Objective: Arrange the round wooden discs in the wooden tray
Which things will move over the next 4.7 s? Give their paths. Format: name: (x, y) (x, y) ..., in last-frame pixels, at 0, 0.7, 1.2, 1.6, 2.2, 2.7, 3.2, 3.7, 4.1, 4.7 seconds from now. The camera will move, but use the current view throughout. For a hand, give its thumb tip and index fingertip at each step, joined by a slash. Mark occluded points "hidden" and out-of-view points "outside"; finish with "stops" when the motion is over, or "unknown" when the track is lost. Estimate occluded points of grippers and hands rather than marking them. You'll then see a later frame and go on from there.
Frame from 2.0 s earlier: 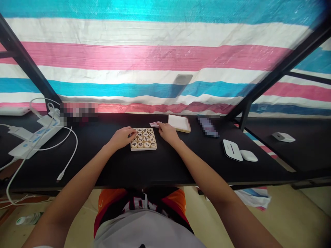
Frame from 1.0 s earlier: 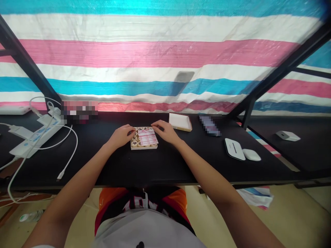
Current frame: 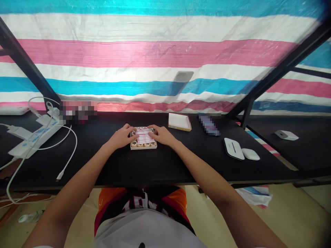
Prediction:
square tray of wooden chess discs: (143, 138) (143, 138) (143, 138) (143, 138) (143, 138) (143, 138) (143, 138) (143, 138) (144, 138) (141, 145)
yellow printed box lid with white interior: (179, 122) (179, 122) (179, 122) (179, 122) (152, 116) (141, 117) (143, 135) (143, 137) (144, 136) (140, 144)
left hand: (138, 136)/(136, 131) (136, 134)/(136, 128) (137, 135)/(136, 127) (130, 130)/(130, 131) (132, 129)/(131, 128) (134, 124)/(134, 121) (137, 135)/(127, 144) (137, 136)/(129, 138) (139, 134)/(137, 128) (138, 131)/(132, 118)
right hand: (149, 134)/(147, 129) (148, 137)/(147, 128) (149, 133)/(148, 128) (166, 125)/(166, 119) (159, 120)/(155, 120) (158, 128)/(160, 125) (152, 130)/(158, 131) (150, 133)/(151, 128) (151, 134)/(155, 131) (147, 135)/(143, 136)

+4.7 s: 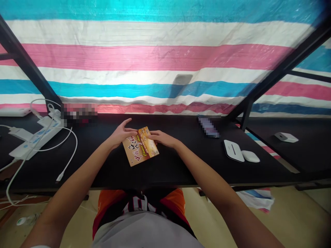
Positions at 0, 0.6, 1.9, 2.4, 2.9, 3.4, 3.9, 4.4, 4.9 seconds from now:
square tray of wooden chess discs: (141, 147) (144, 127) (142, 131) (144, 130) (145, 128) (143, 124) (142, 125) (143, 128) (144, 131)
yellow printed box lid with white interior: (140, 146) (144, 126) (142, 129) (144, 134) (145, 140) (143, 126) (141, 127) (142, 127) (144, 128)
left hand: (137, 133)/(132, 119) (135, 128)/(135, 129) (134, 128)/(135, 128) (131, 126)/(135, 127) (136, 132)/(131, 122) (135, 130)/(134, 123) (135, 131)/(132, 124) (138, 137)/(140, 126) (146, 143)/(149, 134)
right hand: (147, 137)/(143, 137) (153, 131)/(151, 128) (149, 134)/(148, 130) (153, 134)/(151, 130) (157, 126)/(156, 117) (154, 125)/(152, 127) (152, 127)/(153, 126) (143, 138)/(142, 130) (150, 127)/(149, 124)

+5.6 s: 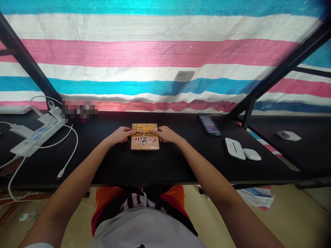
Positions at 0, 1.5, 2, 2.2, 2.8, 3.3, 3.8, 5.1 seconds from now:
yellow printed box lid with white interior: (145, 136) (145, 138) (145, 138) (145, 138) (145, 138) (145, 138) (145, 137) (144, 127)
left hand: (137, 132)/(135, 135) (137, 132)/(130, 140) (136, 132)/(130, 141) (136, 132)/(130, 140) (136, 130)/(130, 140) (135, 132)/(129, 139) (136, 132)/(131, 139) (135, 128)/(135, 126)
right hand: (149, 132)/(154, 137) (151, 129)/(158, 138) (151, 129)/(158, 138) (151, 130)/(158, 138) (151, 128)/(158, 138) (151, 130)/(158, 139) (151, 130)/(158, 139) (156, 121)/(159, 130)

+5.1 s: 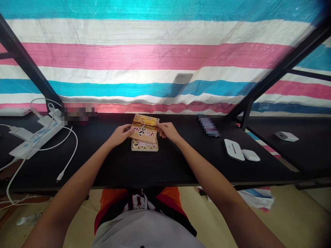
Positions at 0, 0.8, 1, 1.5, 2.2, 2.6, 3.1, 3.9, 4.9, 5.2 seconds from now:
folded white paper with red grid: hidden (146, 139) (146, 139) (146, 139) (146, 137) (143, 135) (138, 131) (138, 129) (145, 129) (152, 124)
yellow printed box lid with white interior: (144, 128) (147, 126) (144, 126) (163, 118) (171, 123) (172, 123) (172, 123) (177, 121) stops
left hand: (135, 129)/(135, 127) (133, 129)/(133, 129) (130, 126)/(134, 121) (138, 135)/(138, 126) (141, 139)/(140, 130) (138, 135)/(137, 131) (133, 129)/(133, 127) (134, 130)/(137, 128) (140, 134)/(142, 129) (137, 132)/(139, 130)
right hand: (156, 123)/(159, 132) (160, 119)/(154, 121) (158, 125)/(154, 119) (176, 118)/(173, 116) (179, 122)/(180, 118) (159, 126)/(155, 125) (160, 126)/(156, 124) (170, 127)/(166, 123) (152, 130)/(148, 131) (157, 124)/(154, 124)

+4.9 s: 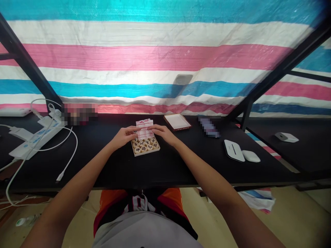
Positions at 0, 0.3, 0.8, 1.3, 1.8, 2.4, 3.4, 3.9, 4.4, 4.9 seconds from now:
folded white paper with red grid: (145, 130) (152, 125) (161, 124) stops
left hand: (140, 135)/(142, 130) (137, 133)/(139, 130) (136, 135)/(137, 135) stops
right hand: (152, 131)/(148, 131) (157, 125)/(154, 125) (164, 127)/(161, 122) (156, 132)/(154, 130) (157, 131)/(155, 129) (153, 132)/(150, 131) stops

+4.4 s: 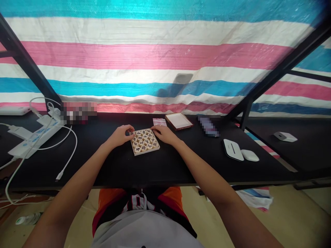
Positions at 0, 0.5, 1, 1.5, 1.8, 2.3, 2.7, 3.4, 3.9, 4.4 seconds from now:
round wooden chess disc: hidden hidden (133, 133) (128, 129) (124, 129) (123, 130) hidden hidden hidden hidden
left hand: (134, 135)/(134, 133) (135, 136)/(135, 133) (136, 136)/(134, 134) (131, 131)/(131, 129) (126, 131)/(127, 128) (127, 130)/(128, 129) (137, 137)/(138, 132) (136, 133)/(136, 132) (137, 136)/(135, 135) (138, 137)/(135, 136)

